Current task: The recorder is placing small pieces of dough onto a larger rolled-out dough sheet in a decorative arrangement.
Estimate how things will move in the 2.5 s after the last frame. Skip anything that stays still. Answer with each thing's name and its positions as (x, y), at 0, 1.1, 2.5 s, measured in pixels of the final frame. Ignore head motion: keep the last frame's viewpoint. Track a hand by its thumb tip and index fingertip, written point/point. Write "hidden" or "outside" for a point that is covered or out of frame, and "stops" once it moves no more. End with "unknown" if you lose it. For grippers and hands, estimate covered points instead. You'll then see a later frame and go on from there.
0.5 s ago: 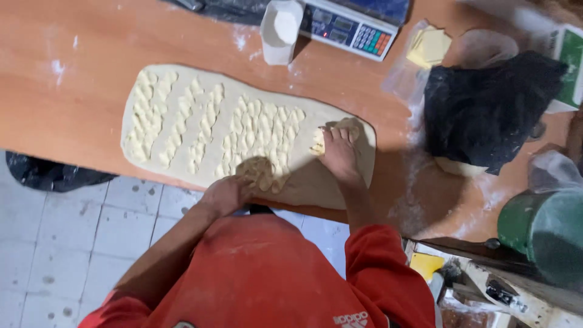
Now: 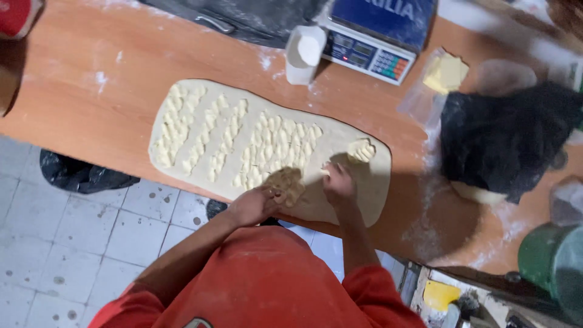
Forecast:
small pale yellow chunk of butter: (326, 170) (163, 172) (180, 149)
left hand: (278, 204)/(284, 193) (168, 184)/(168, 163) (186, 159)/(185, 161)
right hand: (326, 174)/(325, 163) (209, 108)/(230, 83) (210, 95)/(220, 86)

